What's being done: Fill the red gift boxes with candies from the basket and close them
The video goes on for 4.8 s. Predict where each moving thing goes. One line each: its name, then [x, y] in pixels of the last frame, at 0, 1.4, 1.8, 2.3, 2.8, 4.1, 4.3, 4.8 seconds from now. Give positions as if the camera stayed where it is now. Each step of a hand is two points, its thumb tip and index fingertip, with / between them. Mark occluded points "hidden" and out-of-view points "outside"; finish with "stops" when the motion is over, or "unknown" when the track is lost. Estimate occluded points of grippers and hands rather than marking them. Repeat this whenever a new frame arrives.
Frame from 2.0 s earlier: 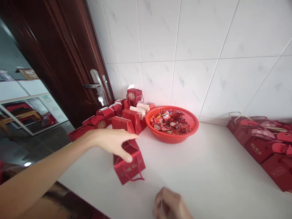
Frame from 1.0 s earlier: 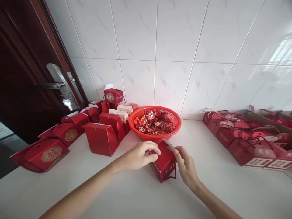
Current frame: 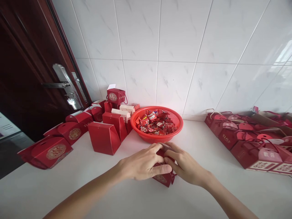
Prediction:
red gift box with cord handles: [164, 170] [157, 172] [158, 171] [159, 171] [159, 171] [158, 163] stops
left hand: [171, 170]/[165, 173] [143, 155]/[151, 152] [156, 159]/[149, 154] [153, 156]/[148, 157] [161, 178]/[149, 159] [155, 139]/[160, 133] [156, 136]/[160, 132] [158, 119]/[159, 118]
right hand: [166, 157]/[165, 165] [169, 172]/[159, 149] [170, 173]/[160, 148] [169, 172]/[160, 147] [169, 169]/[159, 147] [173, 140]/[178, 150] stops

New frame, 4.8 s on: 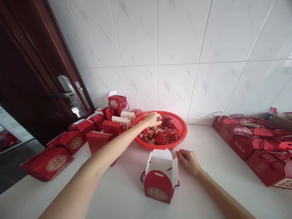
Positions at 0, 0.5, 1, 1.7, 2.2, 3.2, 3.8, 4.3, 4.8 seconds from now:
right hand: [177, 151]/[185, 159] [176, 152]/[185, 159] [176, 152]/[184, 159] [176, 152]/[185, 159] [174, 128]/[175, 132] [168, 122]/[169, 121] stops

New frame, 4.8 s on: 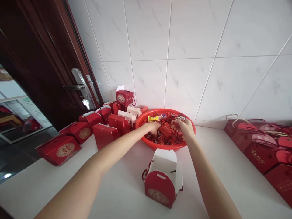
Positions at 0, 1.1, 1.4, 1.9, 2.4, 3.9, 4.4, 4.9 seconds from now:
handful of wrapped candies: [180, 119] [178, 119] [178, 119] [179, 118] [178, 119] [184, 123] stops
right hand: [174, 121]/[175, 120] [173, 119]/[175, 119] [173, 119]/[175, 119] [174, 116]/[174, 119] [174, 114]/[174, 118] [183, 116]/[184, 117] stops

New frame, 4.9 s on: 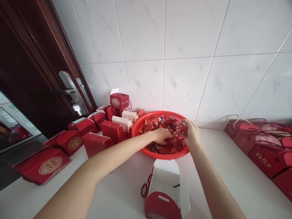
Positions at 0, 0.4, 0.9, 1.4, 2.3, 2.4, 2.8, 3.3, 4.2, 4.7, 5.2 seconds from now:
left hand: [166, 143]/[167, 143] [166, 131]/[171, 133] [166, 126]/[171, 125] [169, 135]/[174, 132] [166, 124]/[170, 119] [165, 124]/[171, 120] [170, 131]/[174, 134] [170, 138]/[174, 135] [165, 133]/[170, 130] [166, 134]/[168, 132] [173, 122]/[166, 126]

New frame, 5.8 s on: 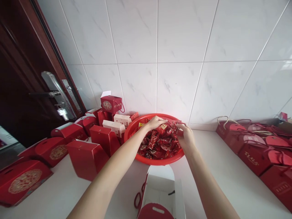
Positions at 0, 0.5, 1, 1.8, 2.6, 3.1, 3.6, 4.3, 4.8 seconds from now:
left hand: [171, 121]/[158, 124] [173, 119]/[167, 125] [155, 128]/[153, 126] unknown

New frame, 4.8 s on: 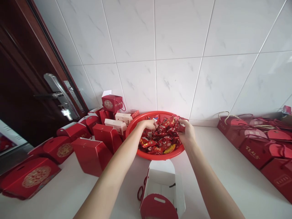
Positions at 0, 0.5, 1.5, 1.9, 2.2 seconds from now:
left hand: [152, 132]/[156, 131] [153, 130]/[157, 128] [160, 135]/[161, 134] [160, 131]/[164, 131] [166, 123]/[166, 123]

